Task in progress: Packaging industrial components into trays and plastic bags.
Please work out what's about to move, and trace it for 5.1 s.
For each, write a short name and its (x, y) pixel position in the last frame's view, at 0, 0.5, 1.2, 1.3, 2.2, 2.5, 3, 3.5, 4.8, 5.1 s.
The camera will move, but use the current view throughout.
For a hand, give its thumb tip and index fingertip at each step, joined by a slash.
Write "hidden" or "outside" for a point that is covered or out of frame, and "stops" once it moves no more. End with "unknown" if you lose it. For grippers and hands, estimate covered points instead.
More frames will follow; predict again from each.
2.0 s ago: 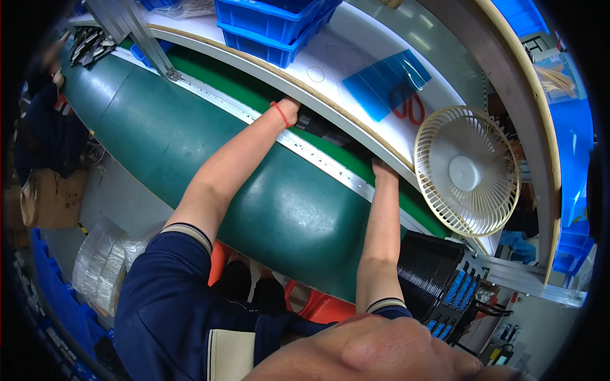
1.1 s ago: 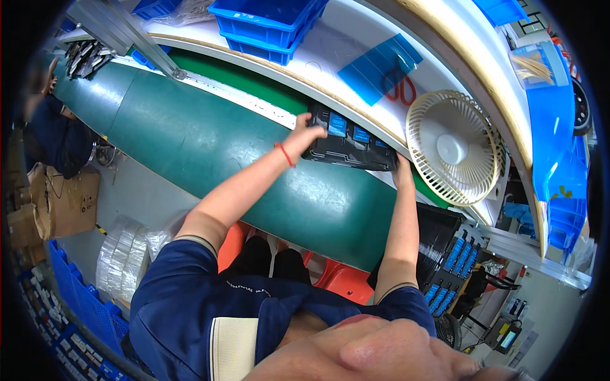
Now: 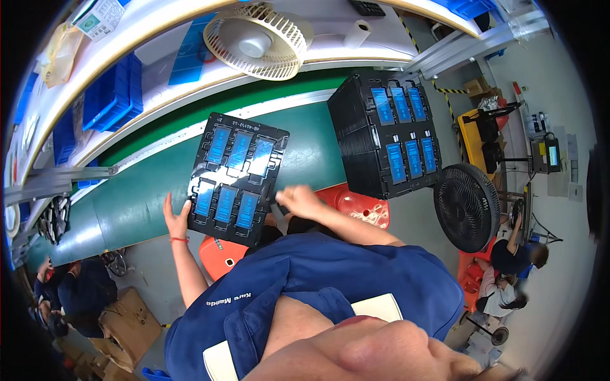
black tray stack with blue batteries: (237, 177) (237, 179) (231, 192) (230, 192) (223, 182) (250, 189) (407, 178) (419, 135) (414, 132) (418, 129)
left hand: (194, 206)/(175, 193) (217, 218)/(212, 213) (190, 207)/(191, 213) (189, 208)/(190, 210) (169, 206)/(175, 201) (180, 206)/(184, 195) (349, 109)/(341, 105) (375, 53)/(366, 50) (362, 76)/(344, 72) (252, 183)/(230, 171)
right hand: (278, 199)/(285, 198) (277, 124)/(270, 136) (271, 171)/(275, 161) (269, 173)/(276, 160) (268, 152)/(264, 160) (311, 177)/(307, 167) (423, 211)/(425, 202) (411, 176)/(423, 175) (452, 174)/(441, 158) (447, 190)/(465, 191)

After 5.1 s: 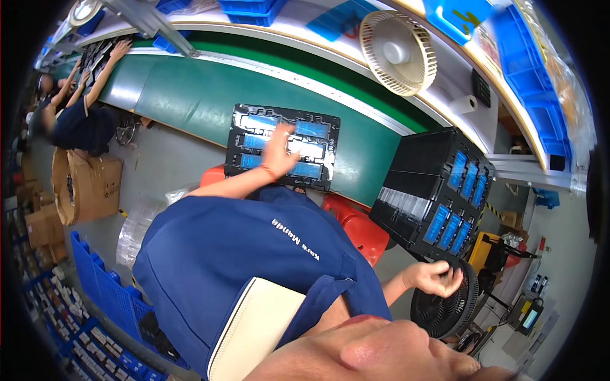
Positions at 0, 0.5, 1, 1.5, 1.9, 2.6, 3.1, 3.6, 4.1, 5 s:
black tray stack with blue batteries: (283, 147) (288, 149) (292, 149) (287, 160) (269, 153) (323, 164) (417, 227) (425, 248) (457, 220) (442, 215)
left hand: (303, 150)/(294, 128) (247, 144)/(238, 145) (251, 153)/(260, 158) (246, 161)/(253, 164) (221, 168)/(233, 167) (256, 145)/(268, 148) (387, 162)/(380, 161) (423, 190)/(416, 185) (452, 142)/(450, 152) (391, 153)/(403, 147)
right hand: (449, 266)/(461, 276) (332, 151)/(334, 159) (343, 140)/(330, 146) (328, 160)/(331, 156) (311, 148)/(320, 140) (378, 196)/(387, 190) (432, 286)/(433, 274) (427, 303)/(430, 289) (455, 271)/(451, 256) (467, 251)/(465, 231)

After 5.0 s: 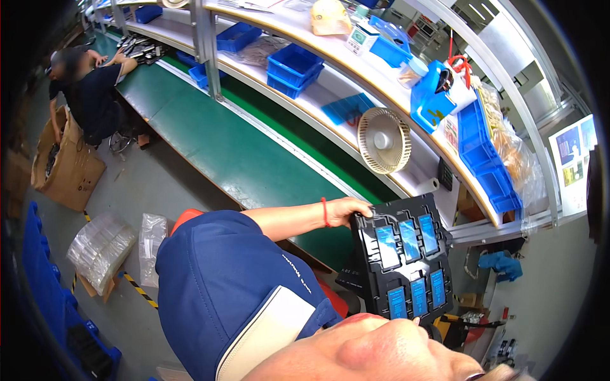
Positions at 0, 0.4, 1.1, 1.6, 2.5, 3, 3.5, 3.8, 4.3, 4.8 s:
black tray stack with blue batteries: (408, 265) (346, 175) (247, 134) (262, 56) (283, 25) (280, 16) (283, 16) (283, 23) stops
left hand: (369, 213)/(377, 212) (246, 135)/(264, 125) (164, 127)/(172, 122) (173, 17)/(181, 18) outside (275, 50)/(244, 10) (297, 46)/(267, 14) (273, 65)/(246, 36) (240, 180)/(236, 177) (215, 243)/(211, 247)
right hand: (431, 296)/(427, 283) (388, 238)/(393, 218) (292, 146)/(298, 142) (283, 88)/(300, 82) (290, 28)/(293, 35) (295, 23)/(295, 27) (314, 66)/(318, 64) (348, 70)/(349, 69) (273, 182)/(284, 193) (288, 248)/(296, 254)

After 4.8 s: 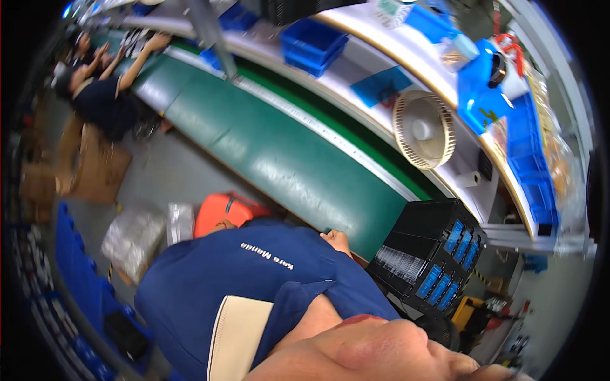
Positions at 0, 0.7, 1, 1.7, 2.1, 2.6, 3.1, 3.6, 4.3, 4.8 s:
orange-red plastic stool with tape strip: (227, 217) (227, 217) (226, 239) (266, 231) (254, 207) (254, 207) (269, 215) stops
small blue bin of white pieces: (237, 17) (237, 17) (237, 17) (237, 17) (237, 17) (237, 17) (249, 7) (265, 10) (242, 113) (245, 117)
left hand: (246, 227)/(242, 231) (253, 269)/(250, 273) (217, 256)/(214, 258) (256, 161)/(253, 145) (256, 163)/(257, 145) (233, 31)/(240, 12) (246, 16)/(243, 11) (261, 27)/(258, 22) (254, 136)/(252, 132) (248, 142)/(238, 129)
right hand: (320, 235)/(328, 240) (331, 258)/(335, 261) (329, 257)/(332, 260) (277, 231)/(280, 233) (247, 200)/(249, 201) (247, 186)/(250, 185) (265, 200)/(270, 197) (274, 213)/(280, 211) (277, 227)/(282, 222) (279, 210)/(282, 200)

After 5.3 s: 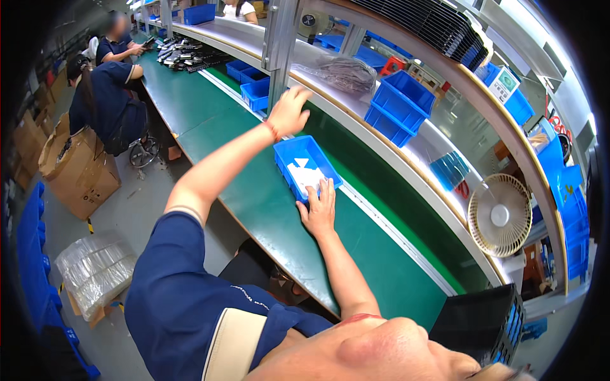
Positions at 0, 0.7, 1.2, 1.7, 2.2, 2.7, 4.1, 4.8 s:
clear plastic bag of white pieces: (343, 73) (339, 71) (268, 108) (223, 156) (234, 146) (229, 156) stops
small clear plastic sheet: hidden hidden hidden (341, 123) (365, 134) (403, 170) (536, 83) hidden
left hand: (307, 112)/(311, 93) (316, 27)/(313, 28) (233, 46)/(238, 45) (230, 176)/(230, 169) (227, 170)/(227, 164) (221, 171)/(221, 165) (221, 168)/(220, 163) (249, 174)/(251, 169)
right hand: (300, 204)/(308, 187) (306, 201)/(314, 187) (304, 203)/(317, 181) (342, 138)/(349, 131) (363, 136)/(364, 134) (422, 198)/(414, 193) (521, 89)/(524, 92) (323, 205)/(337, 185)

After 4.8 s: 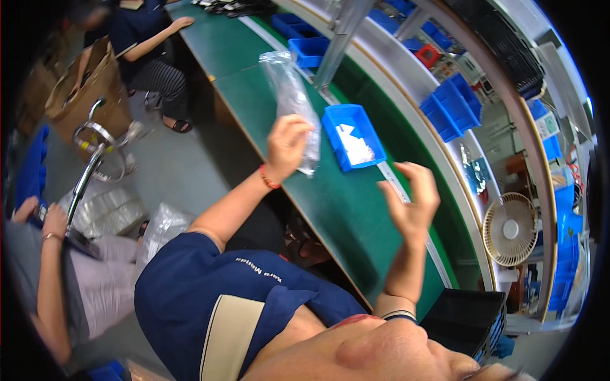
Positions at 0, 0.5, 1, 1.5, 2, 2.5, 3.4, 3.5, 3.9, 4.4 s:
clear plastic bag of white pieces: (295, 114) (291, 147) (345, 202) (388, 227) (372, 224) (360, 226) (382, 215) (381, 213) (374, 223) (380, 216)
left hand: (305, 133)/(310, 128) (268, 175)/(263, 164) (343, 177)/(342, 181) (390, 168)/(380, 175) (363, 197)/(354, 189) (367, 219)/(371, 200) (392, 215)/(398, 206) (388, 212)/(398, 204) (372, 207)/(382, 208) (390, 197)/(392, 187)
right hand: (383, 182)/(401, 167) (322, 169)/(321, 159) (356, 223)/(362, 221) (441, 242)/(437, 245) (405, 227)/(407, 225) (389, 226)/(382, 222) (409, 226)/(407, 215) (407, 223)/(408, 213) (398, 225)/(401, 212) (404, 228)/(406, 226)

